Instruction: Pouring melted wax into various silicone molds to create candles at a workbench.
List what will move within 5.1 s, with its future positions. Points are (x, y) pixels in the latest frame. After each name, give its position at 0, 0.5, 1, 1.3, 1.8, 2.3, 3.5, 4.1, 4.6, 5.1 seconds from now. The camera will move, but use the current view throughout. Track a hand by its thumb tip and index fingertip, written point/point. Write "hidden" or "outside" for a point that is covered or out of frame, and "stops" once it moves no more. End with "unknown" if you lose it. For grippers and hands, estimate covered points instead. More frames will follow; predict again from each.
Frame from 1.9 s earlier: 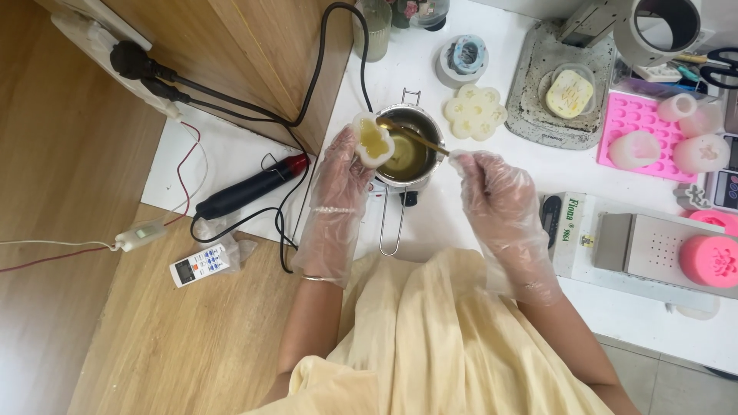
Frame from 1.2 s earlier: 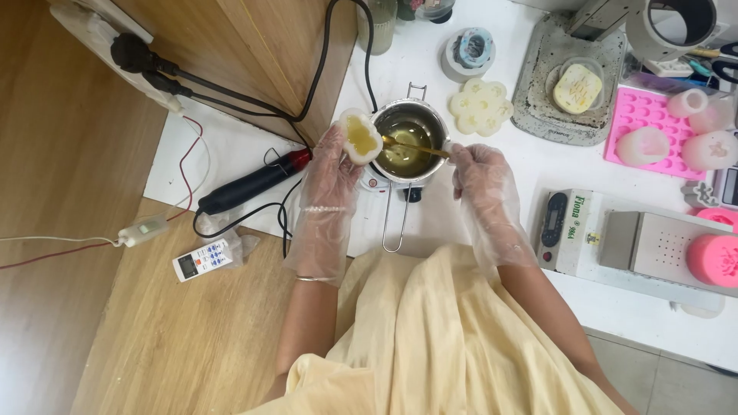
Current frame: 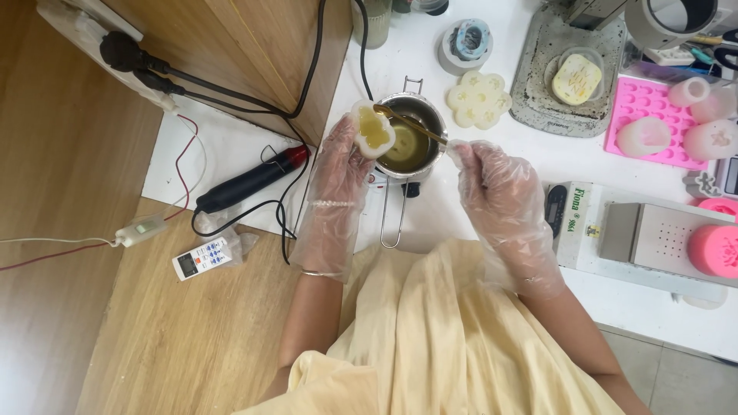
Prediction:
white silicone mold with yellow wax: (372, 129) (377, 134) (385, 135) (399, 129) (411, 122) (421, 110) (488, 88) (533, 77) (542, 71) (521, 77)
gold spoon: (414, 124) (422, 146) (417, 156) (423, 139) stops
left hand: (347, 127)/(353, 116) (350, 131)/(355, 121) (358, 129)/(363, 121) (373, 122)/(378, 117) (381, 110)/(392, 105) (394, 93)/(402, 90) (471, 64)/(477, 69) (521, 58)/(523, 64) (532, 56)/(530, 60) (511, 63)/(508, 67)
right hand: (458, 149)/(460, 154) (453, 154)/(457, 171) (435, 158)/(438, 173) (483, 154)/(483, 150) (548, 183)/(540, 181) (580, 236)/(572, 238) (701, 236)/(690, 237) outside (724, 73)/(721, 71) (675, 96)/(679, 62)

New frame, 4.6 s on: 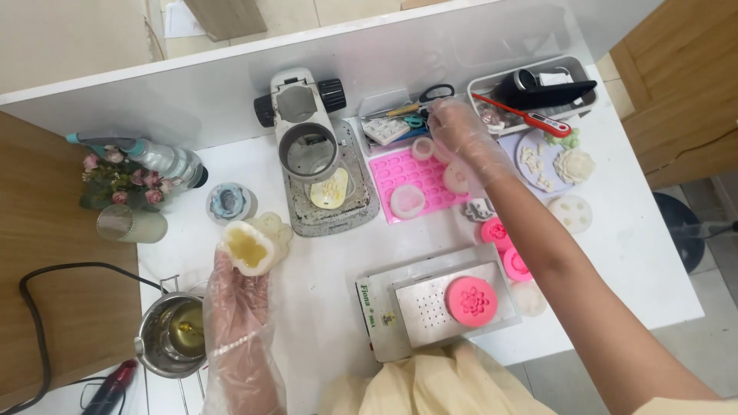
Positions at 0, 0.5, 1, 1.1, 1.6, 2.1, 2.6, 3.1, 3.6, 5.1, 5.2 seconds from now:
white silicone mold with yellow wax: (248, 248) (246, 250) (271, 236) (279, 234) (317, 232) (343, 234) (348, 233) (350, 228) stops
white rectangular silicone mold: (385, 129) (385, 129) (386, 128) (384, 129) (381, 127) (392, 112) (417, 100) (437, 82) (432, 83) (397, 132) (397, 132)
black-handled scissors: (417, 107) (417, 107) (417, 107) (417, 107) (417, 107) (417, 107) (417, 107) (417, 107) (417, 107) (444, 107) (444, 115)
left hand: (218, 255)/(234, 244) (217, 257)/(232, 246) (245, 243)/(258, 233) (252, 241)/(264, 229) (292, 238)/(302, 230) (317, 234)/(328, 223) (322, 234)/(331, 223) (325, 228)/(334, 217) (329, 227)/(337, 215) stops
right hand: (435, 116)/(435, 114) (426, 140)/(411, 112) (393, 152)/(391, 122) (395, 150)/(398, 132) (386, 133)/(399, 142) (397, 112)/(403, 118) (425, 95)/(429, 95) (449, 79)/(447, 78) (450, 80)/(446, 77) (445, 125)/(450, 108) (441, 130)/(446, 120)

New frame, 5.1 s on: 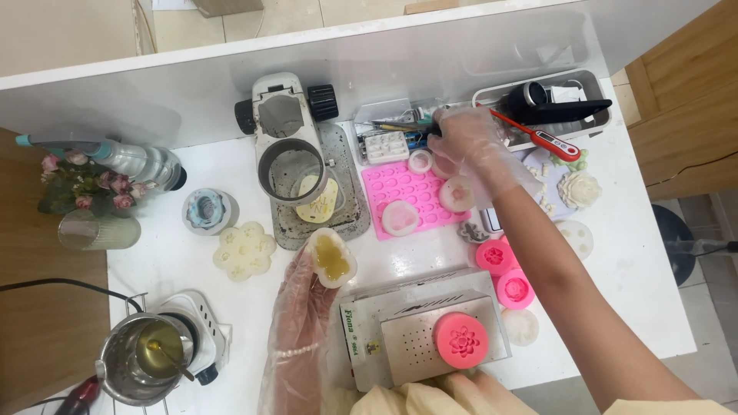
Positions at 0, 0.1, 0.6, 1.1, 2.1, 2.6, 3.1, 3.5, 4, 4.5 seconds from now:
white rectangular silicone mold: (386, 146) (386, 146) (386, 146) (386, 146) (399, 109) stops
black-handled scissors: (434, 129) (433, 139) (428, 134) (417, 129) (421, 109) stops
right hand: (434, 143)/(441, 124) (431, 149)/(436, 138) (439, 141)/(429, 124) (432, 135)/(418, 115) (415, 108)/(422, 101) (409, 113)/(422, 115) (388, 151)/(388, 144) (403, 150)/(398, 140) (394, 148)/(391, 144) (383, 149)/(390, 135)

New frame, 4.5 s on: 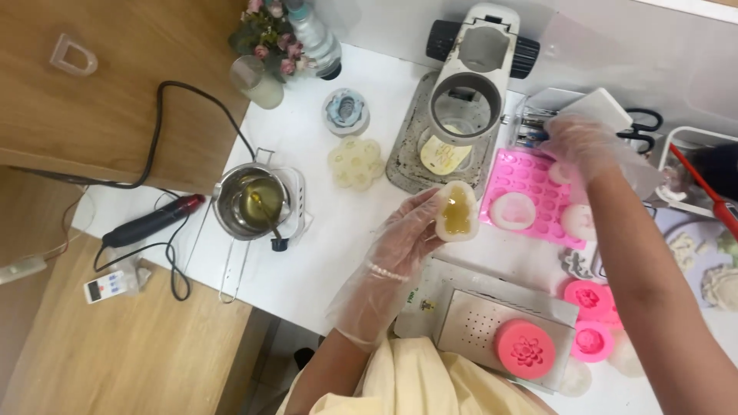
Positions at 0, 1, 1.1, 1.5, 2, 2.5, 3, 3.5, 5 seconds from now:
white silicone mold with yellow wax: (457, 212) (466, 228) (468, 228) (469, 222) (465, 212) (477, 215) (479, 222) stops
white rectangular silicone mold: (600, 112) (600, 112) (600, 112) (600, 112) (600, 112) (628, 121) (695, 118) (551, 145) (540, 142)
black-handled scissors: (623, 127) (623, 127) (623, 127) (623, 127) (623, 127) (623, 127) (623, 127) (623, 127) (722, 161)
blue utility knife: (539, 137) (663, 133) (662, 130) (581, 129) (603, 150) stops
left hand: (430, 202)/(438, 194) (446, 214)/(456, 206) (446, 214)/(457, 205) (451, 205)/(459, 198) (449, 194)/(456, 190) (460, 196)/(470, 191) (459, 205)/(471, 198) stops
right hand: (532, 149)/(548, 140) (647, 133)/(644, 122) (639, 129)/(637, 117) (553, 138)/(543, 129) (599, 117)/(624, 94) (610, 133)/(619, 128) (681, 141)/(699, 135) (576, 155)/(573, 152) (732, 190)/outside

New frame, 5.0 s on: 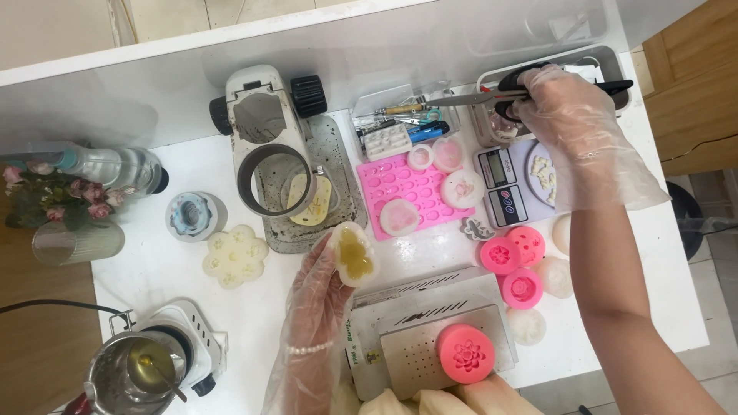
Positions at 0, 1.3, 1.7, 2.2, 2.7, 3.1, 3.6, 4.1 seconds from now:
white silicone mold with yellow wax: (353, 254) (353, 254) (349, 258) (343, 274) (321, 302) (298, 335) (290, 339) (288, 344)
black-handled scissors: (494, 96) (466, 108) (423, 117) (411, 90) stops
left hand: (324, 254)/(332, 236) (325, 254)/(333, 237) (320, 258)/(328, 242) (312, 276)/(320, 256) (289, 312)/(299, 285) (272, 346)/(288, 312) (258, 340)/(271, 317) (256, 342)/(274, 318)
right hand: (522, 105)/(521, 85) (482, 120)/(488, 91) (438, 130)/(435, 109) (450, 126)/(443, 115) (501, 200)/(490, 187) (520, 185)/(518, 175) (489, 344)/(485, 338) (480, 388)/(467, 380)

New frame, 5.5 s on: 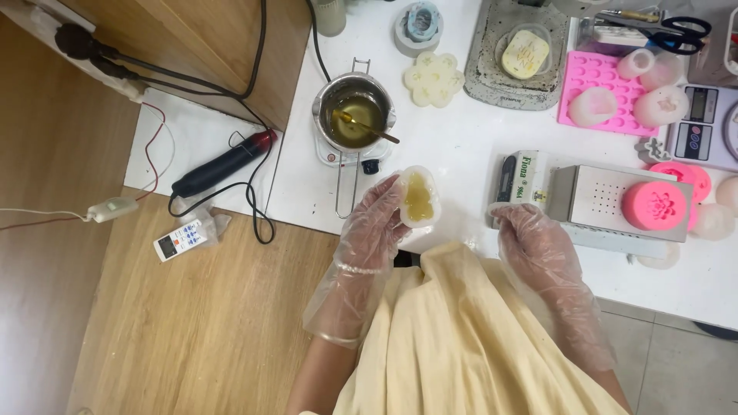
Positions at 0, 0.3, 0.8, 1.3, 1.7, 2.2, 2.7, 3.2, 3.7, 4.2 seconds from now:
white silicone mold with yellow wax: (417, 196) (421, 194) (486, 190) (586, 188) (611, 196) (611, 203) (624, 205) (630, 204) (632, 205) (642, 195)
left hand: (394, 189)/(397, 179) (400, 184)/(405, 174) (470, 172)/(475, 166) (570, 171)/(570, 165) (598, 183)/(602, 174) (601, 188)/(598, 178) (602, 187)/(597, 179) (609, 185)/(610, 179) (608, 173)/(624, 180) (567, 180)/(558, 178)
right hand: (505, 227)/(494, 213) (516, 237)/(506, 221) (549, 256)/(558, 234) (624, 252)/(629, 223) (681, 276)/outside (647, 250)/(695, 150) (618, 236)/(651, 151) (620, 230)/(658, 152) (622, 231)/(656, 151) (631, 222)/(662, 142)

